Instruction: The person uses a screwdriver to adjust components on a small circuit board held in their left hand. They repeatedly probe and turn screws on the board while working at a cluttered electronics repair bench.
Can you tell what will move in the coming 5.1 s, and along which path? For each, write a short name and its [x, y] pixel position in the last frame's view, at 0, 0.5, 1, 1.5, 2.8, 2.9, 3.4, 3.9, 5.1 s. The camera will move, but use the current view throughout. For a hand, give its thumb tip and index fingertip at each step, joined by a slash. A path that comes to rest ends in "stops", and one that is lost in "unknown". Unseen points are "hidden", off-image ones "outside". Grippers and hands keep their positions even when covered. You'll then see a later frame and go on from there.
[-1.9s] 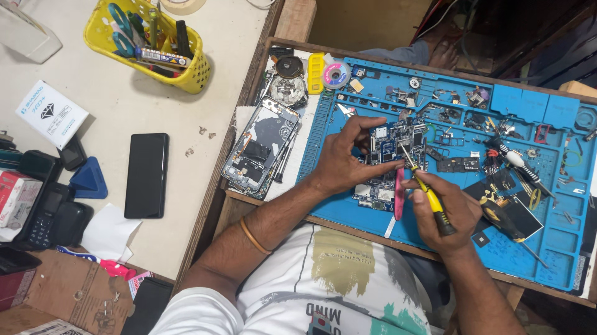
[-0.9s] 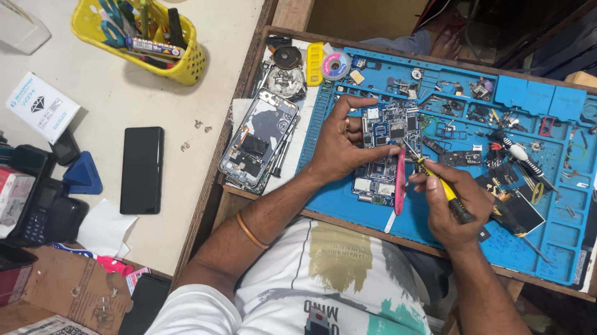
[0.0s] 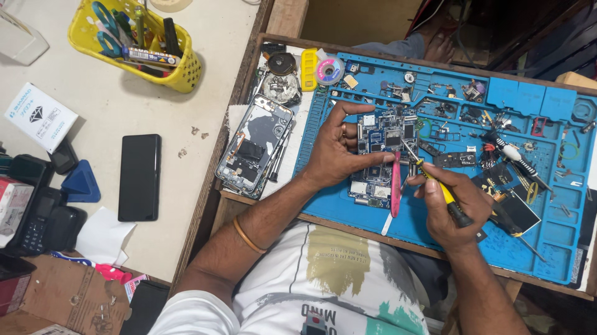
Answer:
blue L-shaped circuit board: [388, 133] [393, 143] [393, 147] [393, 148] [387, 136] [389, 138] [393, 141] stops
yellow and black screwdriver: [440, 186] [445, 187] [435, 195] [448, 194] [448, 192] [441, 192] [430, 200] [424, 206] [441, 175]
left hand: [385, 158]/[372, 111] [392, 164]/[383, 126] [392, 165]/[385, 135] [394, 168]/[385, 136] [392, 161]/[368, 117] [392, 162]/[370, 118] [395, 168]/[373, 123] [393, 168]/[373, 123] [393, 172]/[383, 116]
right hand: [431, 179]/[428, 166] [435, 178]/[430, 167] [428, 185]/[423, 174] [443, 183]/[433, 172] [440, 184]/[430, 172] [435, 185]/[426, 173] [422, 192]/[421, 175] [416, 193]/[412, 180] [424, 163]/[407, 168]

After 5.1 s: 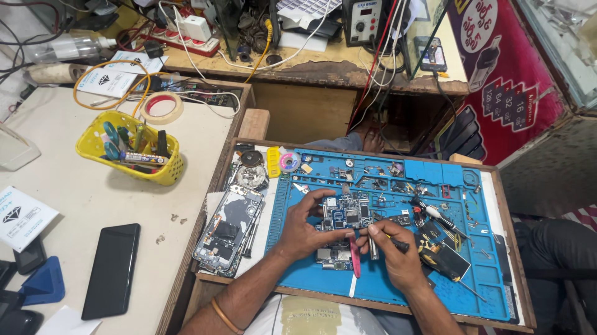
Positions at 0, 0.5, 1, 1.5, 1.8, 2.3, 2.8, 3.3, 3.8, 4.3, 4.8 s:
blue L-shaped circuit board: [347, 211] [350, 210] [351, 214] [344, 201] [346, 202] [344, 200] [343, 202] [344, 202] [345, 204] [346, 199] [347, 199]
left hand: [349, 236]/[334, 193] [349, 236]/[336, 192] [350, 238]/[336, 196] [345, 225]/[326, 187] [345, 221]/[327, 183] [342, 220]/[327, 177] [342, 221]/[326, 186] [345, 222]/[330, 188] [346, 224]/[330, 188] [334, 214]/[332, 185] [322, 202]/[330, 185]
right hand: [373, 229]/[362, 235] [378, 226]/[367, 231] [380, 227]/[370, 233] [383, 224]/[373, 227] [378, 228]/[370, 232] [369, 231]/[364, 235] [363, 230]/[371, 223] [368, 225]/[370, 220] [370, 224]/[371, 221] [372, 223]/[373, 221] [372, 224]/[376, 223]

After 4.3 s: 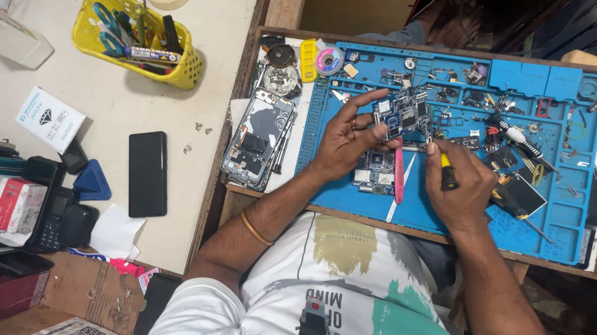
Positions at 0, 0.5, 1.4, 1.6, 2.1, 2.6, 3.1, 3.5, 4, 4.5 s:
blue L-shaped circuit board: [402, 114] [403, 113] [389, 104] [386, 105] [375, 109] [360, 101] [345, 93] [365, 108] [379, 122] [383, 130]
yellow and black screwdriver: [444, 159] [446, 162] [446, 161] [441, 163] [422, 169] [441, 181] [422, 189] [438, 178] [438, 174] [440, 172]
left hand: [383, 133]/[384, 93] [370, 116]/[382, 94] [358, 105]/[366, 85] [370, 113]/[365, 81] [388, 130]/[388, 123] [376, 121]/[379, 119] [364, 113]/[369, 111] [380, 129]/[382, 128] [392, 147]/[393, 142] [392, 145]/[393, 138]
right hand: [432, 145]/[434, 143] [432, 147]/[437, 146] [428, 152]/[435, 142] [420, 155]/[428, 146] [403, 165]/[401, 162] [428, 167]/[421, 160] [410, 178]/[402, 172] [428, 173]/[434, 154] [426, 168]/[431, 151] [430, 166]/[432, 151]

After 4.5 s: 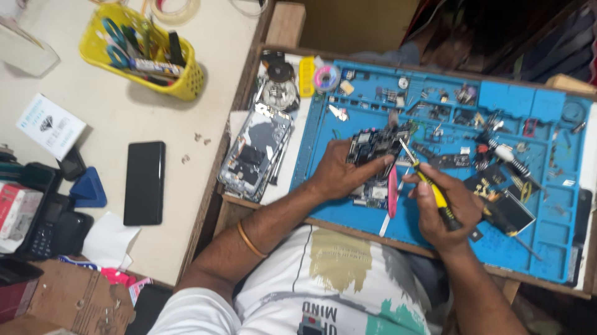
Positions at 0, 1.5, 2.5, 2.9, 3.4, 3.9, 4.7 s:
blue L-shaped circuit board: [378, 146] [385, 155] [409, 145] [408, 147] [400, 150] [395, 152] [408, 148]
yellow and black screwdriver: [433, 188] [425, 180] [453, 173] [450, 173] [441, 178] [437, 181] [451, 175]
left hand: [386, 161]/[388, 154] [392, 183]/[401, 172] [372, 142]/[386, 138] [372, 144]/[383, 145] [369, 140]/[374, 133] [366, 142]/[368, 139] [372, 143]/[381, 135]
right hand: [423, 182]/[425, 167] [411, 175]/[408, 170] [436, 159]/[428, 163] [433, 161]/[427, 163] [424, 167]/[423, 167] [419, 169]/[422, 170] [434, 162]/[428, 164]

